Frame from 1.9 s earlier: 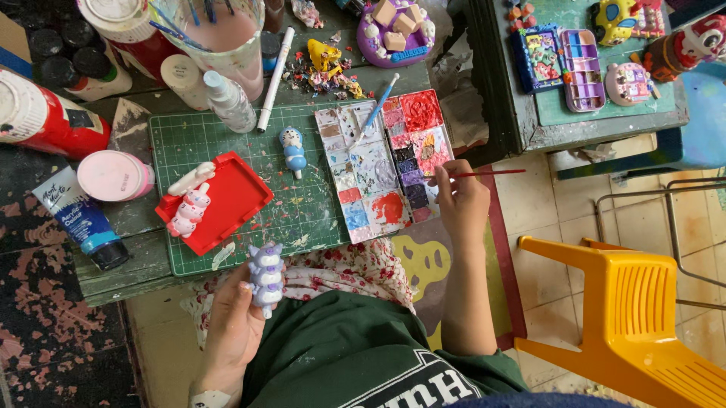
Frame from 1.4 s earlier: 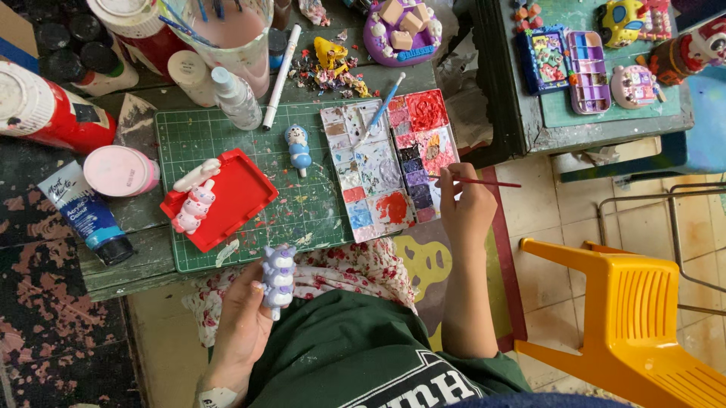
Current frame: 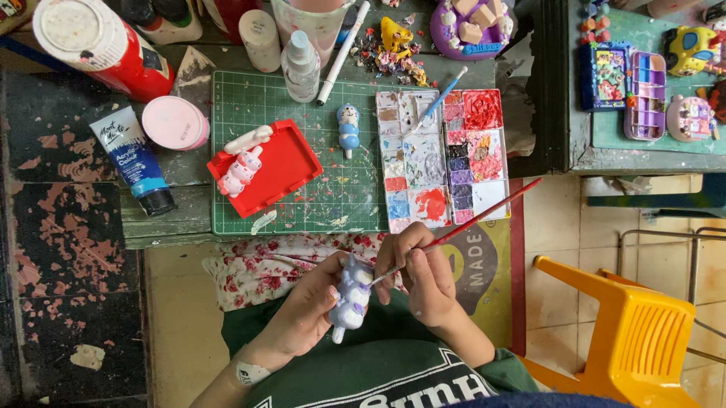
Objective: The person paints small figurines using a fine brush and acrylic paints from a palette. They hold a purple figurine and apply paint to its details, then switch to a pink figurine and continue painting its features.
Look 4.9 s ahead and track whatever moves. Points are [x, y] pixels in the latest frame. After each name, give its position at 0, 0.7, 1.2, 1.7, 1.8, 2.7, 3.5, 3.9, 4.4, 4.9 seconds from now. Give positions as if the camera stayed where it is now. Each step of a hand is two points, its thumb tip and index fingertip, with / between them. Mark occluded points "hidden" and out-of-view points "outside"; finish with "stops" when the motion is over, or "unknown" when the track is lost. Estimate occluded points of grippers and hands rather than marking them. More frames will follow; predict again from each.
red fine paintbrush: [454, 232] [441, 223] [438, 223] [441, 224] [441, 224] [441, 226] [451, 232] [450, 231] [456, 236] [457, 234]

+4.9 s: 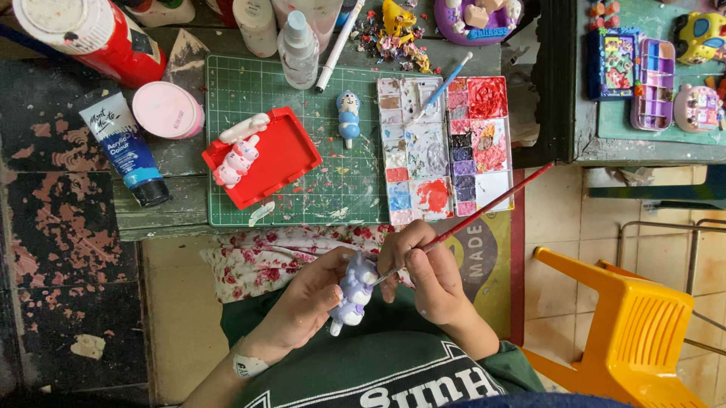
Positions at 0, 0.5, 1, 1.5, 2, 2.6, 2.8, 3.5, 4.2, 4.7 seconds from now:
purple and white figurine: [354, 292] [355, 269] [346, 267] [336, 255] [330, 254] [330, 255] [330, 256] [335, 263] stops
red fine paintbrush: [462, 224] [506, 208] [500, 215] [499, 215] [500, 213] [498, 211] stops
left hand: [335, 289]/[363, 261] [343, 288]/[357, 241] [340, 292]/[340, 240] [330, 275]/[327, 224] [316, 272]/[322, 221] [312, 271]/[325, 220] [311, 271]/[326, 222] [342, 289]/[317, 231] [345, 288]/[327, 247] [343, 288]/[326, 241]
right hand: [417, 252]/[404, 262] [502, 205]/[482, 214] [497, 214]/[474, 218] [492, 210]/[474, 212] [494, 208]/[476, 210] [489, 206]/[473, 209] [489, 206]/[472, 209] [486, 205]/[471, 206] [483, 203]/[469, 206] [476, 205]/[462, 208]

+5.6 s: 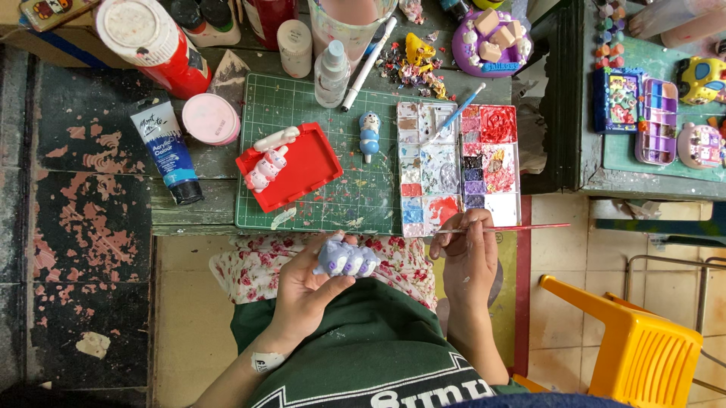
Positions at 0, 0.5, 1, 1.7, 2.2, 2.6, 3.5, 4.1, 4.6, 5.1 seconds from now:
purple and white figurine: [347, 260] [347, 257] [346, 252] [313, 240] [292, 234] [294, 234] [289, 239] [297, 240] stops
red fine paintbrush: [497, 229] [494, 226] [492, 225] [526, 156] [535, 80] outside [540, 161] [514, 221] [511, 203] [506, 192]
left hand: [350, 280]/[343, 235] [351, 277]/[345, 238] [349, 271]/[350, 251] [301, 252]/[313, 222] [281, 247]/[289, 215] [288, 251]/[292, 218] [281, 254]/[285, 224] [291, 257]/[294, 225] stops
right hand: [479, 223]/[467, 224] [473, 221]/[461, 221] [470, 220]/[459, 220] [473, 145]/[481, 146] [472, 62]/[460, 65] outside [510, 152]/[506, 145] [483, 200]/[484, 197] [486, 187]/[487, 187] [481, 174]/[486, 174]

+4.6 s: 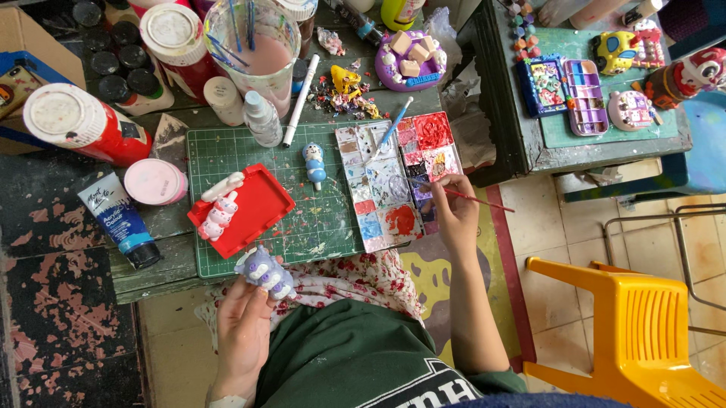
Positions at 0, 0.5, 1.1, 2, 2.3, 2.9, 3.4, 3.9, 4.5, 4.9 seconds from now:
purple and white figurine: [267, 273] [267, 274] [267, 275] [265, 275] [265, 274] [264, 275] [270, 275] [290, 279] [309, 292] [310, 291]
red fine paintbrush: [463, 195] [455, 186] [449, 190] [453, 164] [444, 176] [470, 182] [457, 197] [486, 194] [416, 280] [414, 278]
left hand: [262, 291]/[262, 260] [263, 293]/[263, 262] [264, 293]/[264, 262] [263, 292]/[263, 262] [263, 292]/[261, 261] [261, 292]/[261, 260] [264, 291]/[264, 260] [282, 293]/[289, 265] [299, 306]/[309, 276] [301, 305]/[311, 277]
right hand: [437, 185]/[439, 185] [429, 174]/[434, 173] [422, 176]/[426, 174] [424, 155]/[428, 162] [415, 168]/[420, 164] [439, 169]/[434, 172] [429, 185]/[425, 187] [451, 178]/[449, 181] [378, 277]/[370, 274] [371, 275]/[366, 274]

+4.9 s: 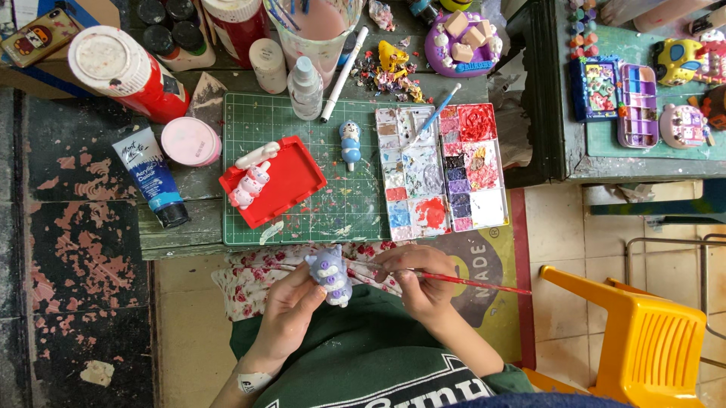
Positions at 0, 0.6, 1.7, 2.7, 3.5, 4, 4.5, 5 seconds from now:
red fine paintbrush: [444, 278] [446, 282] [442, 292] [444, 284] [440, 292] [441, 292] [441, 282] [439, 296]
right hand: [400, 268]/[393, 266] [401, 267]/[394, 269] [393, 275]/[390, 280] [410, 270]/[403, 269] [394, 283]/[388, 286] [394, 284]/[388, 289] [405, 265]/[397, 261] [394, 274]/[388, 272]

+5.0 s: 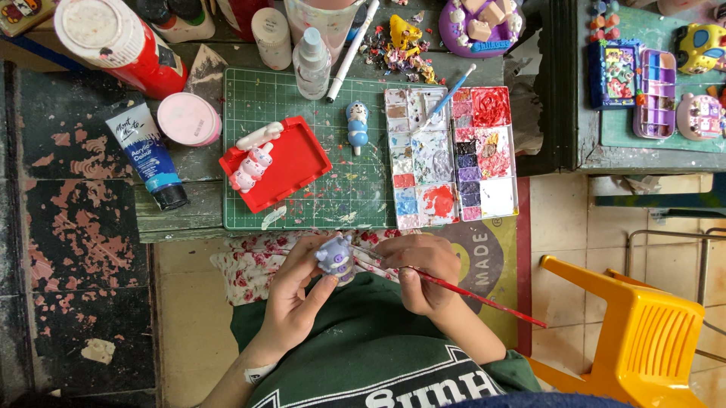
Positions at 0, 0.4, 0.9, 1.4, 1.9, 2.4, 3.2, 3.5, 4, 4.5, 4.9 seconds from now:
purple and white figurine: [336, 258] [335, 258] [337, 259] [337, 257] [336, 257] [336, 252] [322, 238] stops
red fine paintbrush: [449, 287] [449, 272] [455, 270] [457, 270] [462, 265] [471, 252] [395, 266] stops
left hand: [334, 276]/[341, 245] [334, 276]/[339, 243] [334, 277]/[341, 247] [334, 277]/[341, 247] [334, 276]/[341, 244] [331, 268]/[336, 236] [320, 254]/[324, 229] [320, 258]/[324, 230] [319, 259]/[326, 236] [314, 258]/[326, 240] [313, 258]/[311, 216]
right hand: [402, 263]/[396, 260] [406, 259]/[400, 254] [406, 252]/[400, 253] [405, 253]/[398, 256] [408, 247]/[403, 249] [439, 235]/[429, 229] [351, 266]/[369, 254] stops

